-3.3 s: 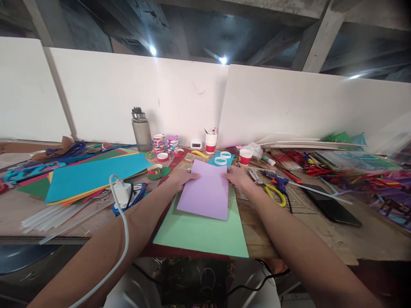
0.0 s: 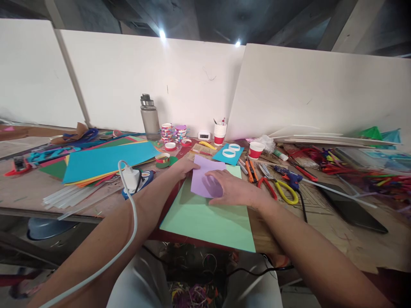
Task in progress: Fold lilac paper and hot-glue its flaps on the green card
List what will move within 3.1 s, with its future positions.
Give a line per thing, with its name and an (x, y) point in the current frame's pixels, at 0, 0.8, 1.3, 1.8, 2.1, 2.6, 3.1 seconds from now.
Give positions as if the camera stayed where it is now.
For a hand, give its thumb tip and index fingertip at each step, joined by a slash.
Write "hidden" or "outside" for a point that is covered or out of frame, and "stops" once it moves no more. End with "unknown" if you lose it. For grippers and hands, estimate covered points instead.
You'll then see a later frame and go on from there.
left hand: (201, 167)/(201, 166) (204, 164)/(203, 159) (197, 163)/(192, 151) (208, 177)/(208, 174) (210, 182)/(208, 174) (210, 184)/(212, 175) (210, 183)/(211, 177)
right hand: (210, 205)/(204, 178) (216, 191)/(216, 193) (216, 195)/(214, 196) (216, 203)/(213, 196) (220, 206)/(213, 196) (221, 204)/(214, 196) (220, 199)/(215, 197)

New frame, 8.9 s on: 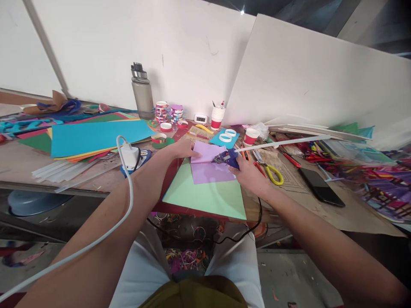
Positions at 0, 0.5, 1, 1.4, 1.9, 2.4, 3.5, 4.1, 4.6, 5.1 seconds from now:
blue hot glue gun with long glue stick: (228, 158) (238, 158) (237, 163) (237, 164) (255, 144) (205, 135) (201, 138) (200, 138) (203, 137) (205, 137)
left hand: (201, 157)/(200, 153) (201, 157)/(201, 152) (201, 157)/(201, 151) (206, 149)/(205, 147) (206, 142)/(201, 158) (206, 144)/(195, 155) (206, 154)/(195, 157) (205, 156)/(192, 157) (206, 154)/(192, 156) (206, 159)/(200, 159)
right hand: (230, 167)/(230, 165) (236, 167)/(238, 167) (236, 170)/(242, 176) (241, 169)/(243, 173) (250, 146)/(251, 148) (202, 134)/(202, 138) (223, 144)/(224, 144) (220, 140)/(221, 143) (209, 149)/(208, 148) (203, 143)/(204, 144)

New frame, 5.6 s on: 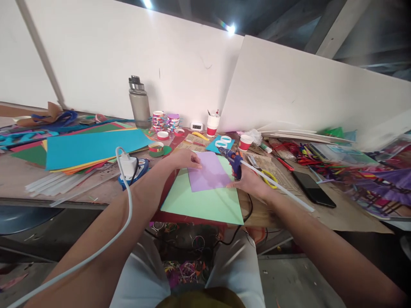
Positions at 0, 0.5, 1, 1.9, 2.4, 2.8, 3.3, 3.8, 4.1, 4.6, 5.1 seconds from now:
blue hot glue gun with long glue stick: (234, 161) (231, 163) (227, 171) (227, 156) (228, 148) (232, 144) (239, 169) (231, 168) (225, 168) (216, 168) (218, 169)
left hand: (201, 168)/(199, 167) (200, 168)/(198, 166) (197, 167)/(199, 166) (190, 165)/(197, 166) (201, 162)/(199, 163) (201, 166)/(198, 165) (200, 162)/(199, 157) (201, 163)/(202, 153) (202, 163)/(204, 153) stops
right hand: (225, 183)/(231, 168) (225, 183)/(228, 171) (226, 185)/(230, 170) (229, 164)/(231, 154) (227, 155)/(230, 149) (231, 152)/(231, 147) (239, 178)/(238, 173) (234, 177)/(234, 171) (229, 177)/(229, 173) (220, 177)/(220, 171) (221, 178)/(221, 173)

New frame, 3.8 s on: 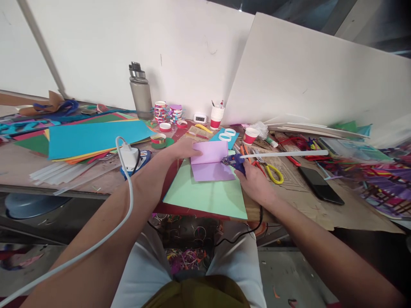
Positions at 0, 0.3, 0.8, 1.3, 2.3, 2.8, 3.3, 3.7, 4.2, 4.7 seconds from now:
blue hot glue gun with long glue stick: (235, 162) (229, 161) (219, 162) (221, 162) (240, 161) (242, 162) (239, 163) (244, 169) (242, 166) (240, 163)
left hand: (204, 156)/(205, 146) (205, 156)/(207, 146) (204, 155)/(208, 148) (206, 156)/(209, 145) (204, 154)/(203, 149) (205, 155)/(208, 145) (209, 128)/(207, 137) (279, 155)/(290, 150) (278, 162)/(277, 165) (234, 169)/(242, 142)
right hand: (237, 170)/(238, 165) (233, 171)/(232, 166) (223, 171)/(223, 164) (225, 171)/(224, 166) (242, 169)/(242, 163) stops

